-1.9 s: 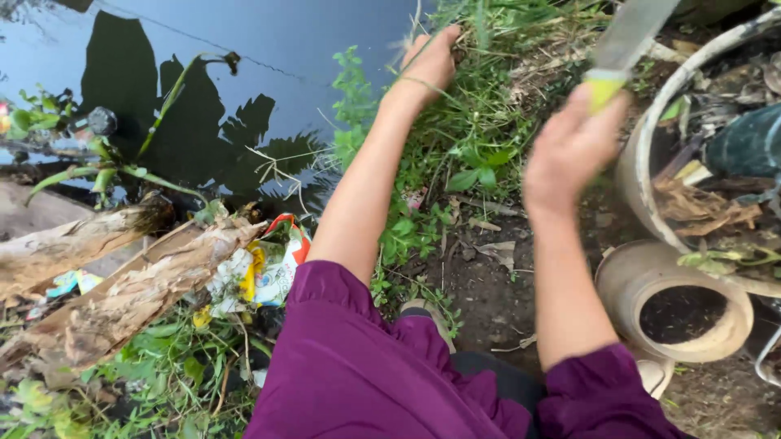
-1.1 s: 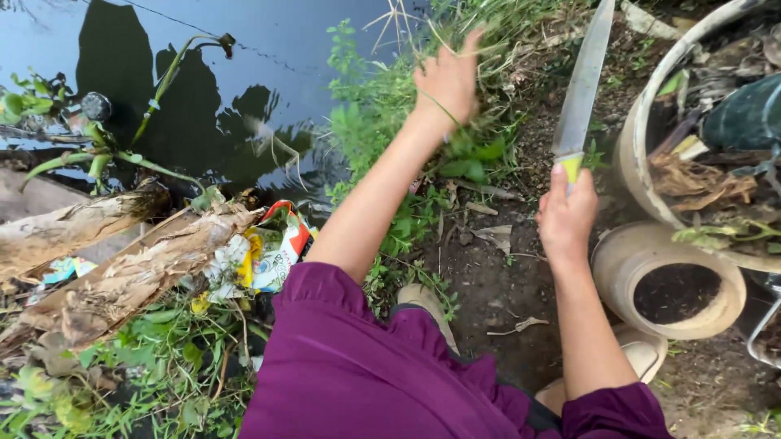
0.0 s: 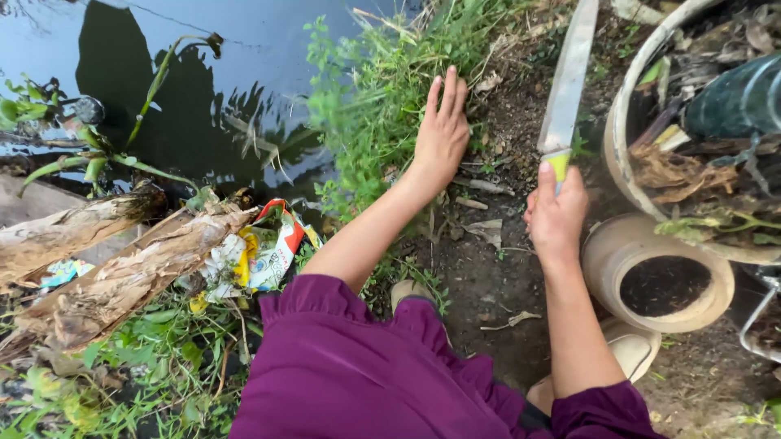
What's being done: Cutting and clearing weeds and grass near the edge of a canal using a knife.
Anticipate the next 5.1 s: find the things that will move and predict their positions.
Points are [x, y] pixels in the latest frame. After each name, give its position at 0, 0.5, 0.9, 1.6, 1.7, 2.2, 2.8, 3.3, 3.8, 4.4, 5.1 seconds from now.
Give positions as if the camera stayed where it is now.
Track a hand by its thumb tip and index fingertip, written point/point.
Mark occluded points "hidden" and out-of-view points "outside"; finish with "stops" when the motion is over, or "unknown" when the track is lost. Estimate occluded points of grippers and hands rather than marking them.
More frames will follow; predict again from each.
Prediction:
large knife with yellow-green handle: [565, 100] [563, 110] [576, 65] [467, 96] [489, 64] [504, 40] [537, 41] [530, 59] [522, 79] [528, 110] [534, 97]
large bunch of leafy weeds and grass: [397, 98] [375, 106] [370, 104] [379, 121] [376, 129] [377, 137] [377, 141] [385, 136] [371, 116] [395, 112] [381, 143]
left hand: [460, 138]/[446, 112] [449, 107]/[445, 114] [412, 87]/[412, 70] [420, 130]/[410, 114] [419, 134]/[409, 123] [416, 129]/[398, 130] [401, 128]/[389, 136] [382, 133]/[370, 140] [426, 116]/[382, 57] [402, 110]/[402, 91] [379, 115]/[382, 104]
right hand: [546, 163]/[544, 182] [544, 170]/[541, 187] [544, 132]/[538, 144] [485, 132]/[499, 134] [494, 112]/[509, 120] [497, 94]/[513, 105] [492, 110]/[495, 119] [498, 136]/[499, 141] [522, 137]/[515, 153] [526, 164]/[523, 183] [528, 153]/[529, 167]

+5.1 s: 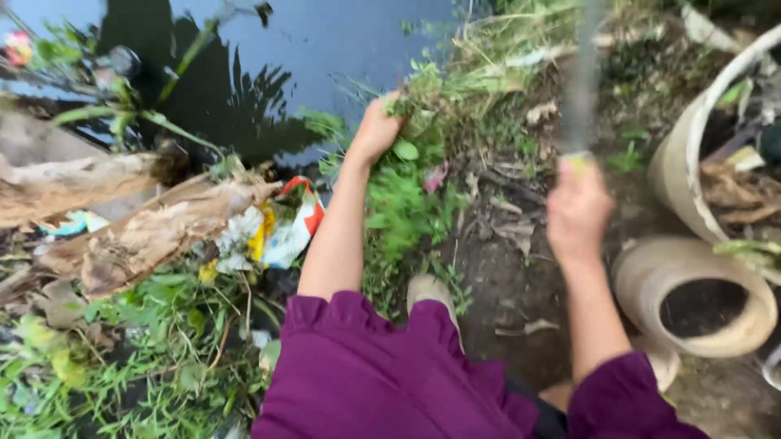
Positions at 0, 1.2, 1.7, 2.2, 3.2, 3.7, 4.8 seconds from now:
large knife with yellow-green handle: [582, 104] [622, 98] [581, 114] [521, 130] [517, 109] [500, 73] [475, 146]
large bunch of leafy weeds and grass: [409, 134] [441, 120] [464, 82] [438, 104] [438, 100] [447, 104] [370, 207]
left hand: [410, 105]/[415, 93] [474, 121]/[480, 108] [504, 58]/[505, 47] [446, 73]/[463, 75] [453, 64]/[470, 65] [463, 92]/[447, 90] [361, 180]/[329, 157]
right hand: [568, 161]/[566, 175] [600, 154]/[587, 176] [568, 173]/[562, 192] [531, 171]/[538, 180] [528, 158]/[531, 177] [513, 140]/[512, 146] [493, 189]/[508, 200]

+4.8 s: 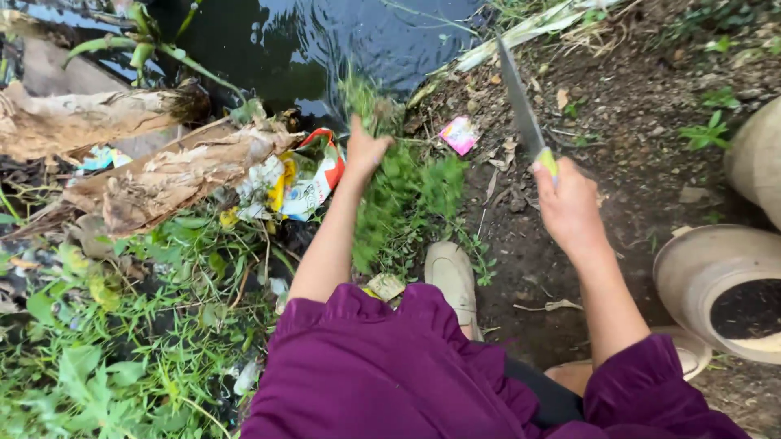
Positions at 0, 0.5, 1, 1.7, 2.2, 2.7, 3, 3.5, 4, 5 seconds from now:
large knife with yellow-green handle: [526, 116] [401, 110] [417, 123] [475, 118] [442, 134] [404, 170] [439, 123] [407, 169] [413, 182] [423, 191]
large bunch of leafy weeds and grass: [397, 171] [391, 194] [387, 196] [397, 194] [393, 199] [369, 197] [372, 192] [377, 194] [386, 191] [409, 176]
pink Downy sachet: [459, 135] [459, 135] [459, 135] [470, 95] [425, 117] stops
left hand: [391, 141]/[360, 112] [389, 180]/[357, 169] [377, 177]/[360, 181] [378, 176]/[370, 168] [411, 192]/[373, 165] [375, 172]/[346, 165] [370, 163]/[355, 162] [378, 169]/[367, 160] [387, 182]/[379, 175] [400, 194]/[394, 186]
right hand: [539, 165]/[551, 179] [440, 161]/[457, 165] [439, 170]/[452, 178] [483, 162]/[503, 168] [462, 177]/[479, 186] [436, 211]/[454, 210] [446, 180]/[455, 183] [436, 201]/[457, 202] [427, 206]/[447, 206] [431, 201]/[442, 199]

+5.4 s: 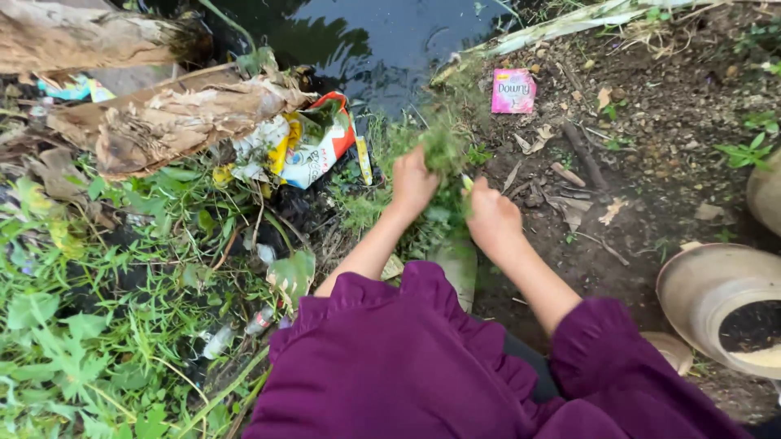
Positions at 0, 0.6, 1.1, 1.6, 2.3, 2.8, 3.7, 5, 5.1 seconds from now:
large knife with yellow-green handle: [461, 174] [490, 111] [470, 128] [447, 164] [444, 165] [451, 166] [452, 161] [483, 130] [479, 137]
large bunch of leafy weeds and grass: [439, 165] [425, 159] [410, 170] [416, 163] [424, 154] [391, 155] [397, 166] [420, 172] [408, 174]
left hand: [434, 164]/[429, 150] [457, 174]/[395, 150] [419, 159]/[392, 138] [430, 166]/[395, 139] [416, 168]/[394, 127] [388, 155]/[358, 110] [410, 153]/[399, 137] [436, 182]/[386, 144] [420, 179]/[376, 148]
right hand: [465, 190]/[480, 193] [510, 153]/[523, 161] [494, 169]/[509, 180] [455, 184]/[472, 185] [454, 183]/[472, 185] [467, 188]/[485, 191] [469, 190]/[488, 196] [510, 173]/[526, 183] [507, 178]/[524, 189]

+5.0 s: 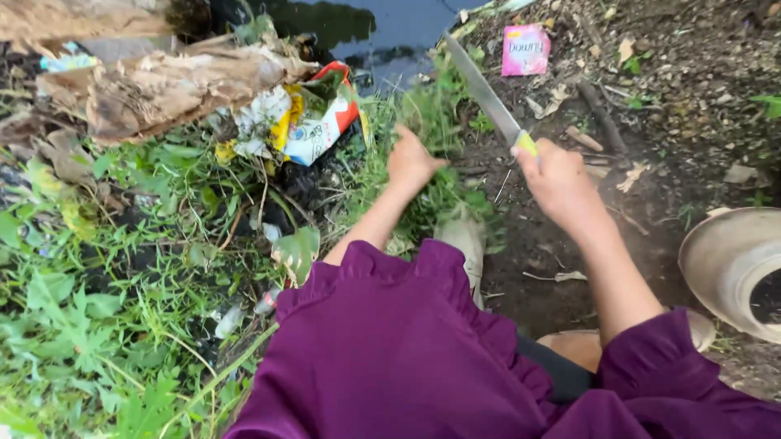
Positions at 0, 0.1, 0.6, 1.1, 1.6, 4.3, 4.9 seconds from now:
large knife with yellow-green handle: [491, 105] [486, 112] [452, 164] [440, 174] [442, 168] [544, 66] [554, 76]
large bunch of leafy weeds and grass: [427, 152] [415, 155] [398, 158] [418, 169] [376, 144] hidden hidden
left hand: [443, 162]/[392, 124] [427, 160]/[383, 129] [397, 143]/[398, 136] [425, 167]/[388, 147] [387, 124]/[350, 102] unknown
right hand: [519, 149]/[536, 160] [515, 155]/[534, 167] [474, 190]/[488, 203] [459, 198]/[468, 191] [461, 200]/[479, 204] [565, 124]/[588, 150] [571, 131]/[593, 144]

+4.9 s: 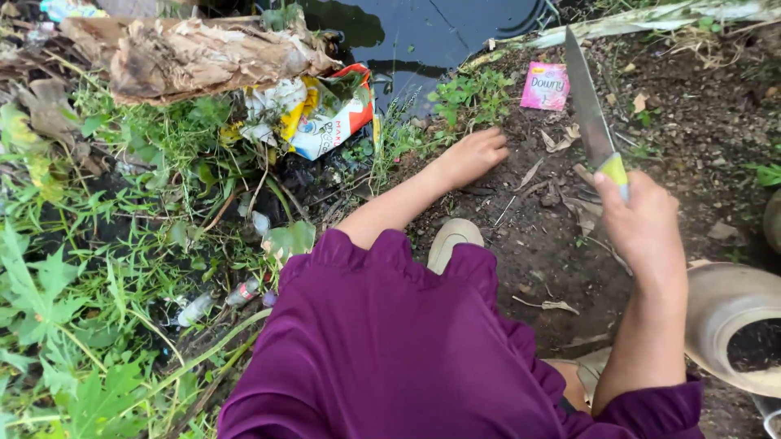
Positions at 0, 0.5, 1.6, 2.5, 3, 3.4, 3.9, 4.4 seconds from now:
large knife with yellow-green handle: [593, 122] [603, 118] [486, 143] [480, 162] [480, 185] [498, 157] [470, 159] [470, 149]
small tuft of grass: [409, 137] hidden [410, 118] [420, 137] [423, 171] [357, 149] [378, 149] [115, 171]
left hand: [494, 157]/[502, 151] [460, 81]/[450, 61] [455, 127]/[453, 124] [448, 148]/[439, 146] [461, 175]/[464, 169] [363, 154]/[338, 149] [381, 177]/[365, 156] [125, 209]/[106, 187]
right hand: [602, 175]/[617, 190] [606, 171]/[623, 189] [489, 170]/[503, 179] [499, 202]/[511, 213] [484, 204]/[499, 211] [510, 202]/[521, 213] [489, 198]/[507, 209] [486, 191]/[504, 202]

